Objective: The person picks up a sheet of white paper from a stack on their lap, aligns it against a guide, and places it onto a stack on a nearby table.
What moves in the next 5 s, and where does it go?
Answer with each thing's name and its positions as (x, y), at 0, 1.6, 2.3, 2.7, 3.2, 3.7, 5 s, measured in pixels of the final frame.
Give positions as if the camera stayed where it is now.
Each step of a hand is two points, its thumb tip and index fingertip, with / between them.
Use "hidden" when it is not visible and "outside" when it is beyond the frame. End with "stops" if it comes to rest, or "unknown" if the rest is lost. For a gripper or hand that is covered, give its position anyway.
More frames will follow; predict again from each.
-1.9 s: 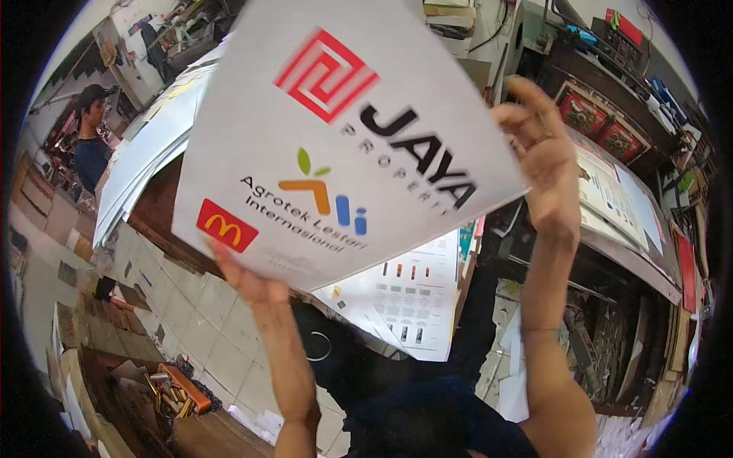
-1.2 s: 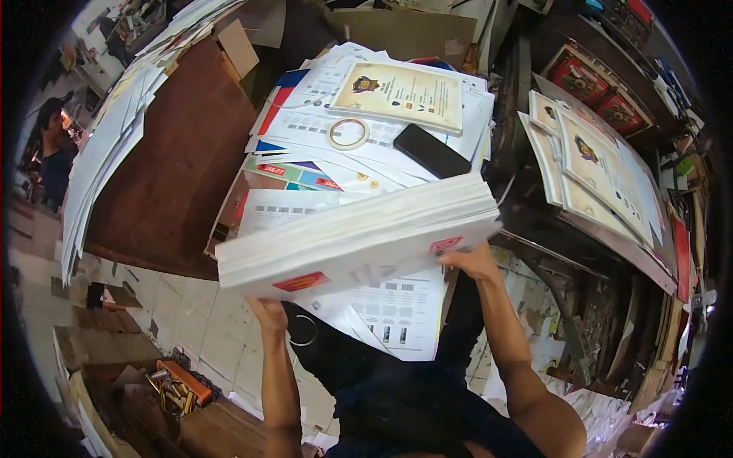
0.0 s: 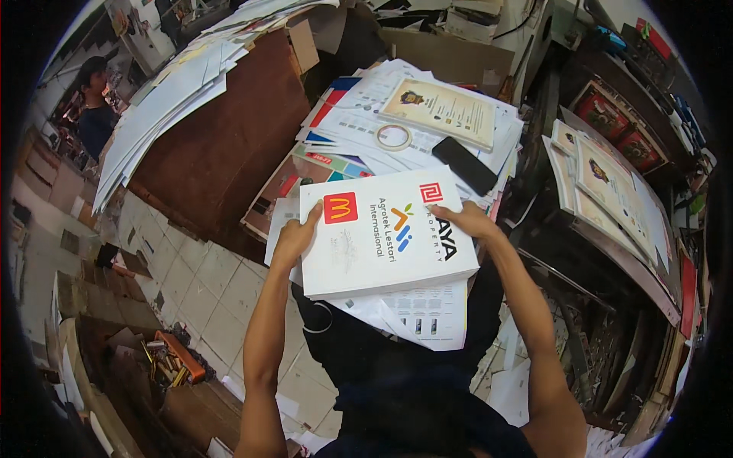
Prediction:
white paper sheet: hidden (412, 345) (368, 309) (341, 316) (336, 301) (411, 229) (443, 144)
left hand: (321, 200)/(306, 226) (430, 289)/(475, 204) (374, 260)/(381, 238) (351, 263)/(357, 236) (302, 246)/(298, 227) (191, 350)/(190, 348) (303, 245)/(295, 223)
right hand: (433, 209)/(450, 217) (465, 272)/(460, 255) (394, 249)/(391, 255) (368, 260)/(361, 239) (360, 244)/(352, 222) (538, 176)/(533, 164) (546, 198)/(543, 192)

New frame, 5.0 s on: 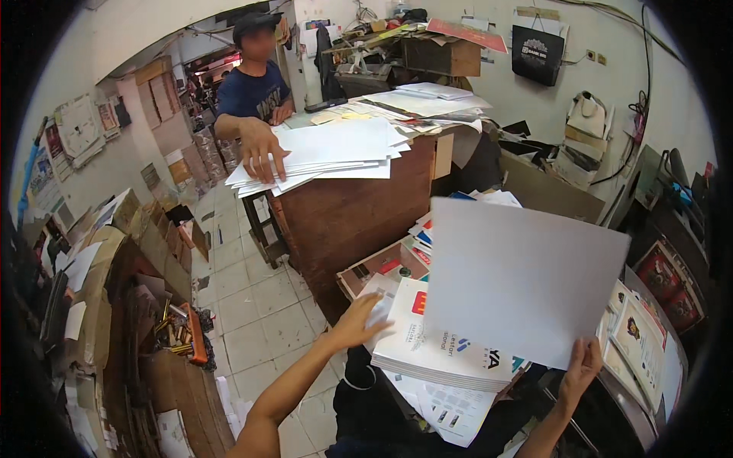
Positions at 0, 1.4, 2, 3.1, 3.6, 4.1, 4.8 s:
certificate booklet with logo-printed back: (441, 341) (431, 336) (434, 334) (387, 346) (377, 347) (377, 348) hidden
white paper sheet: (521, 281) (533, 266) (551, 271) (478, 306) (447, 321) (437, 322) (447, 330)
left hand: (387, 315)/(387, 296) (368, 348)/(367, 337) (362, 365)/(363, 367) (364, 370)/(359, 363) (372, 368)/(367, 364) (368, 370)/(367, 367) (364, 369)/(362, 365)
right hand: (580, 341)/(580, 336) (572, 340)/(580, 325) (578, 348)/(586, 335) (542, 337)/(551, 320) (522, 348)/(531, 330) unknown

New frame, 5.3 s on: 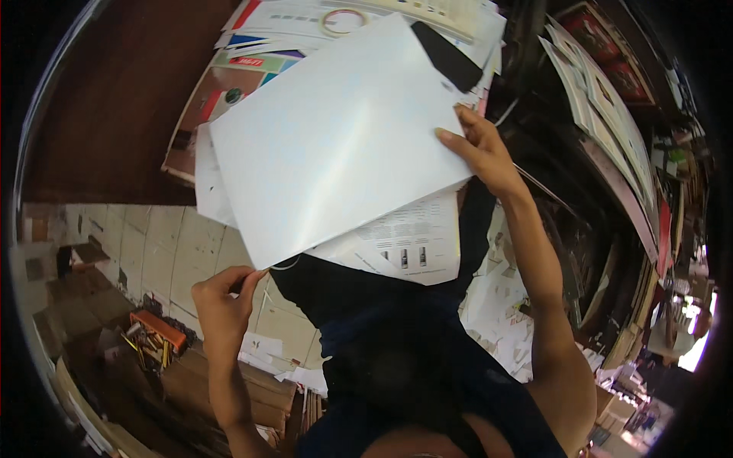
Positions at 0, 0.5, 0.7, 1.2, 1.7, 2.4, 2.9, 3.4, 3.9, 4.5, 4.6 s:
white paper sheet: (341, 137) (348, 145) (346, 146) (349, 150) (346, 151) (347, 151) (335, 152) (340, 152) (353, 149) outside hidden
left hand: (260, 269)/(252, 268) (252, 270)/(245, 269) (251, 270)/(245, 270) (251, 271)/(244, 272) (247, 271)/(244, 271) (251, 272)/(244, 270) (250, 264)/(251, 274) (251, 251)/(263, 278) (249, 261)/(259, 291) (400, 157)/(383, 119) (491, 113)/(458, 68)
right hand: (440, 130)/(437, 120) (432, 139)/(432, 124) (430, 141)/(432, 126) (433, 141)/(460, 147) (429, 146)/(451, 151) (429, 147)/(458, 151) (425, 176)/(443, 145) (339, 270)/(329, 216) (388, 224)/(400, 154) (605, 100)/(599, 69) (678, 131)/(666, 96)

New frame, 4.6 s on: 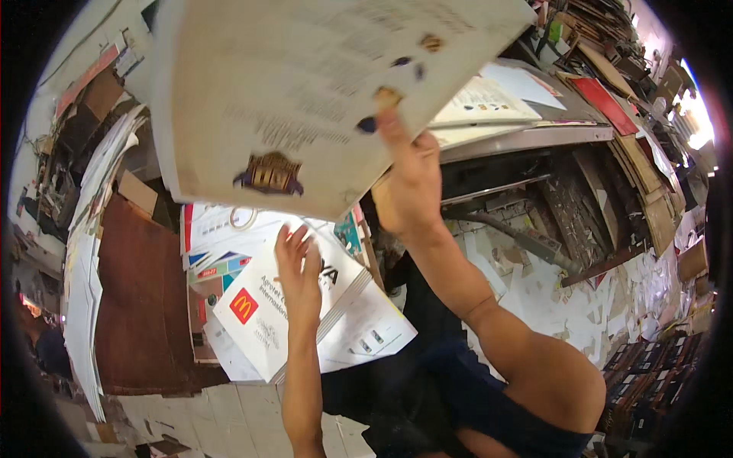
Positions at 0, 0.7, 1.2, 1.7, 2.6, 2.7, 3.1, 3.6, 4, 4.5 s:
certificate booklet with logo-printed back: (321, 86) (469, 107) (464, 112) (460, 106) (445, 104) stops
certificate booklet with logo-printed back: (262, 193) (262, 193) (262, 193) (262, 193) (286, 162) (261, 167) (274, 147) (158, 149) (231, 288) (272, 316)
left hand: (314, 240)/(294, 220) (422, 131)/(423, 147) (339, 292)/(344, 280) (437, 170)/(425, 129) (239, 186)/(225, 204) (234, 186)/(222, 202) (226, 145)/(230, 152) (162, 222)/(179, 216) (202, 323)/(200, 316) (80, 312)/(70, 317)
right hand: (393, 110)/(376, 94) (503, 125)/(484, 136) (475, 136)/(472, 139) (465, 122)/(471, 115) (405, 220)/(403, 207) (364, 219)/(361, 204) (266, 158)/(252, 135) (192, 84)/(209, 54) (302, 263)/(303, 245) (367, 306)/(374, 312)

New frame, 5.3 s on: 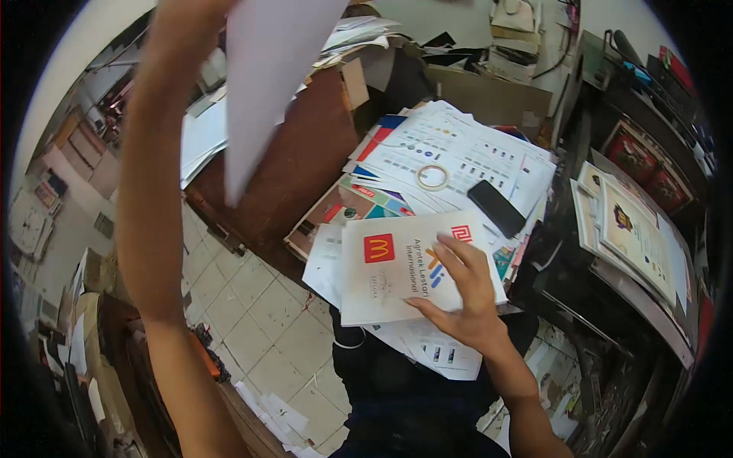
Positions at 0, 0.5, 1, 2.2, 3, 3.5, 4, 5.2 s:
certificate booklet with logo-printed back: (418, 267) (418, 267) (418, 267) (418, 267) (418, 267) (418, 267) (343, 275) hidden
white paper sheet: (275, 69) (458, 179) (412, 291) (446, 265) (413, 214) (486, 197) (456, 240) (403, 264)
thin white tape backing strip: hidden hidden (456, 247) (251, 274) hidden hidden hidden hidden
left hand: outside (261, 19)/outside (434, 248)/(448, 233) (209, 272)/(202, 270) (312, 228)/(315, 215) (355, 315)/(355, 278) (342, 325)/(342, 301) (329, 326)/(325, 323)
right hand: (416, 296)/(439, 246) (535, 273)/(532, 255) (459, 268)/(449, 254) (544, 224)/(543, 208) (605, 217)/(558, 188) (586, 228)/(583, 212) (542, 263)/(537, 250) (490, 262)/(488, 256)

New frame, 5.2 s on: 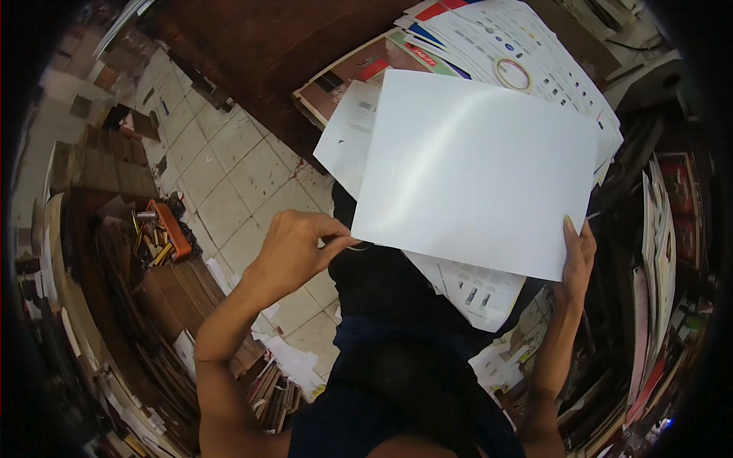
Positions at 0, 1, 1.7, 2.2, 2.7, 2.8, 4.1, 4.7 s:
certificate booklet with logo-printed back: hidden hidden hidden hidden hidden hidden (645, 274) (699, 259)
white paper sheet: (475, 174) (476, 175) (486, 185) (483, 187) (482, 185) (480, 186) (530, 199) hidden
left hand: (350, 237)/(344, 232) (348, 234)/(334, 229) (343, 231)/(331, 230) (339, 231)/(328, 228) (333, 231)/(324, 227) (329, 232)/(321, 228) (409, 241)/(432, 264) (692, 250)/(684, 229)
right hand: (567, 216)/(561, 203) (557, 207)/(552, 196) (545, 211)/(543, 203) (540, 212)/(542, 203) (537, 214)/(545, 198) (537, 218)/(550, 196) (515, 238)/(544, 204) (694, 324)/(696, 309)

